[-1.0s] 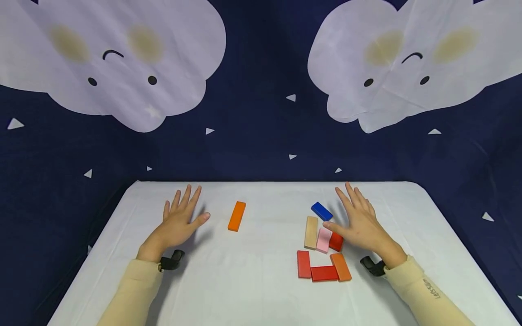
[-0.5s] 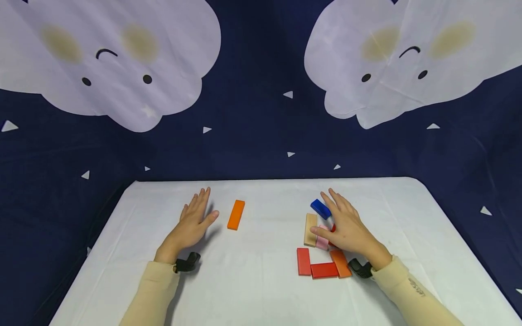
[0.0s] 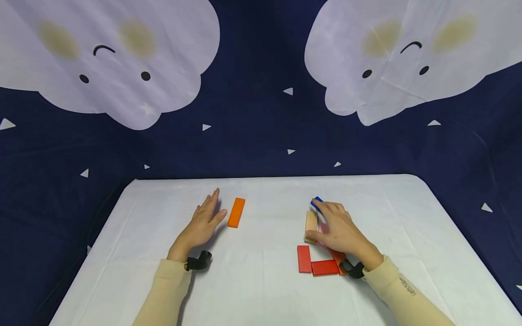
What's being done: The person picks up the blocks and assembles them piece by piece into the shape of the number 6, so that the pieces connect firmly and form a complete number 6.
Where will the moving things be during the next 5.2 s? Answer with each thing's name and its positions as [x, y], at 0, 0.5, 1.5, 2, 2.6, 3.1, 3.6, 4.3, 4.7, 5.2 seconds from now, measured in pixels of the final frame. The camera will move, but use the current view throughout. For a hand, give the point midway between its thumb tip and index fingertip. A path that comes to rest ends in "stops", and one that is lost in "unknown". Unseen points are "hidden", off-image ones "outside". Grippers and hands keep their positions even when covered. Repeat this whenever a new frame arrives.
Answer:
natural wood block: [311, 226] [311, 226] [311, 226] [305, 220] [296, 207] [283, 197] [270, 191] [258, 187] [254, 186] [251, 186]
left hand: [222, 200] [229, 207] [235, 213] unknown
right hand: [311, 217] [309, 225] [309, 227] [304, 219] [296, 207] [282, 197] [269, 191] [256, 187] [254, 186] [251, 186]

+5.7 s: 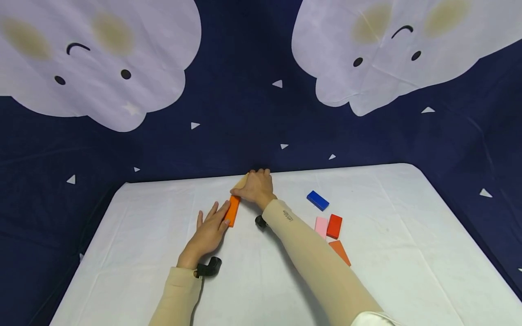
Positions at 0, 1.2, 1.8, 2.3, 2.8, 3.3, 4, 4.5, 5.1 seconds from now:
right hand: [242, 185] [247, 182] [246, 180] [245, 181] [245, 180] [257, 179] [288, 213] [298, 249] [301, 257]

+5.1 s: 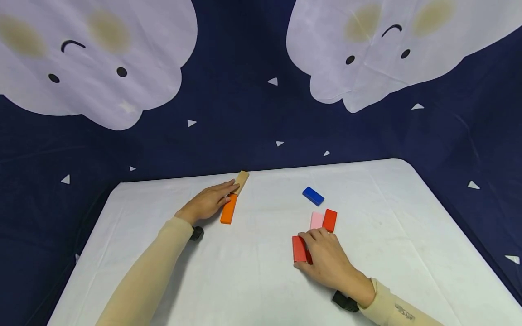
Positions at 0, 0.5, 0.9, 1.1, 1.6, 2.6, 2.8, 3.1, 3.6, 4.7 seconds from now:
short coral-red block: [299, 249] [299, 248] [287, 244] [279, 244] [257, 244] [236, 235] [233, 235] [229, 235] stops
right hand: [298, 251] [296, 250] [285, 246] [277, 245] [254, 245] [233, 237] [230, 237] [227, 236] stops

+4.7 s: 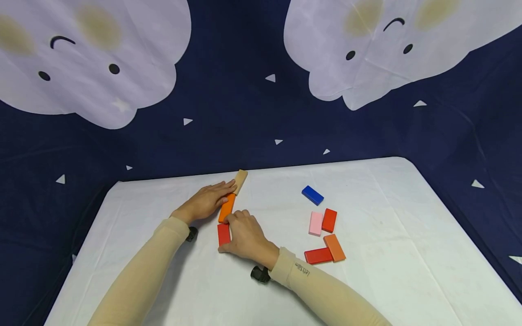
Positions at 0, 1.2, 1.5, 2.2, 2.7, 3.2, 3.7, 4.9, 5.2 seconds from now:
pink block: [315, 224] [315, 224] [315, 224] [315, 224] [315, 224] [315, 224] [315, 223] [307, 223] [298, 226]
right hand: [222, 237] [249, 229] [260, 231] [291, 224] [305, 223] [314, 223] [313, 225] [304, 225] [295, 228]

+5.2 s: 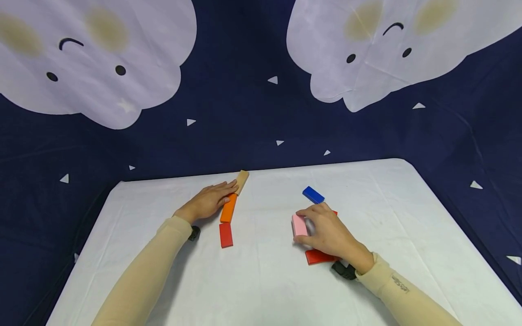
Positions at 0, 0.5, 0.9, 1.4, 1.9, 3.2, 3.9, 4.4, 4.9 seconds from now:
pink block: [299, 225] [287, 228] [276, 234] [264, 243] [254, 248] [240, 262] [239, 261] [237, 260] [237, 257]
right hand: [297, 228] [284, 232] [273, 236] [260, 245] [249, 251] [235, 267] [241, 268] [238, 266] [238, 264]

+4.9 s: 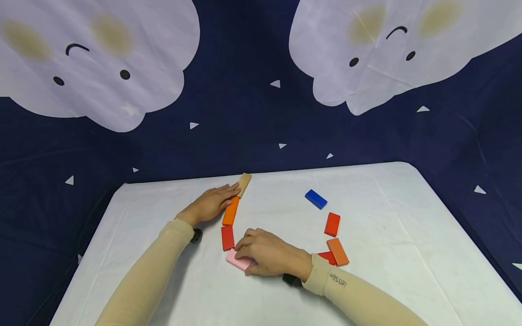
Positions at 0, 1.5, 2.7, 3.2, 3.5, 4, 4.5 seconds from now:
long red block: [325, 258] [325, 258] [314, 255] [314, 257] [313, 256] [305, 254] [288, 257]
right hand: [240, 267] [293, 245] [310, 255] [314, 258] [313, 260] [305, 258] [287, 262]

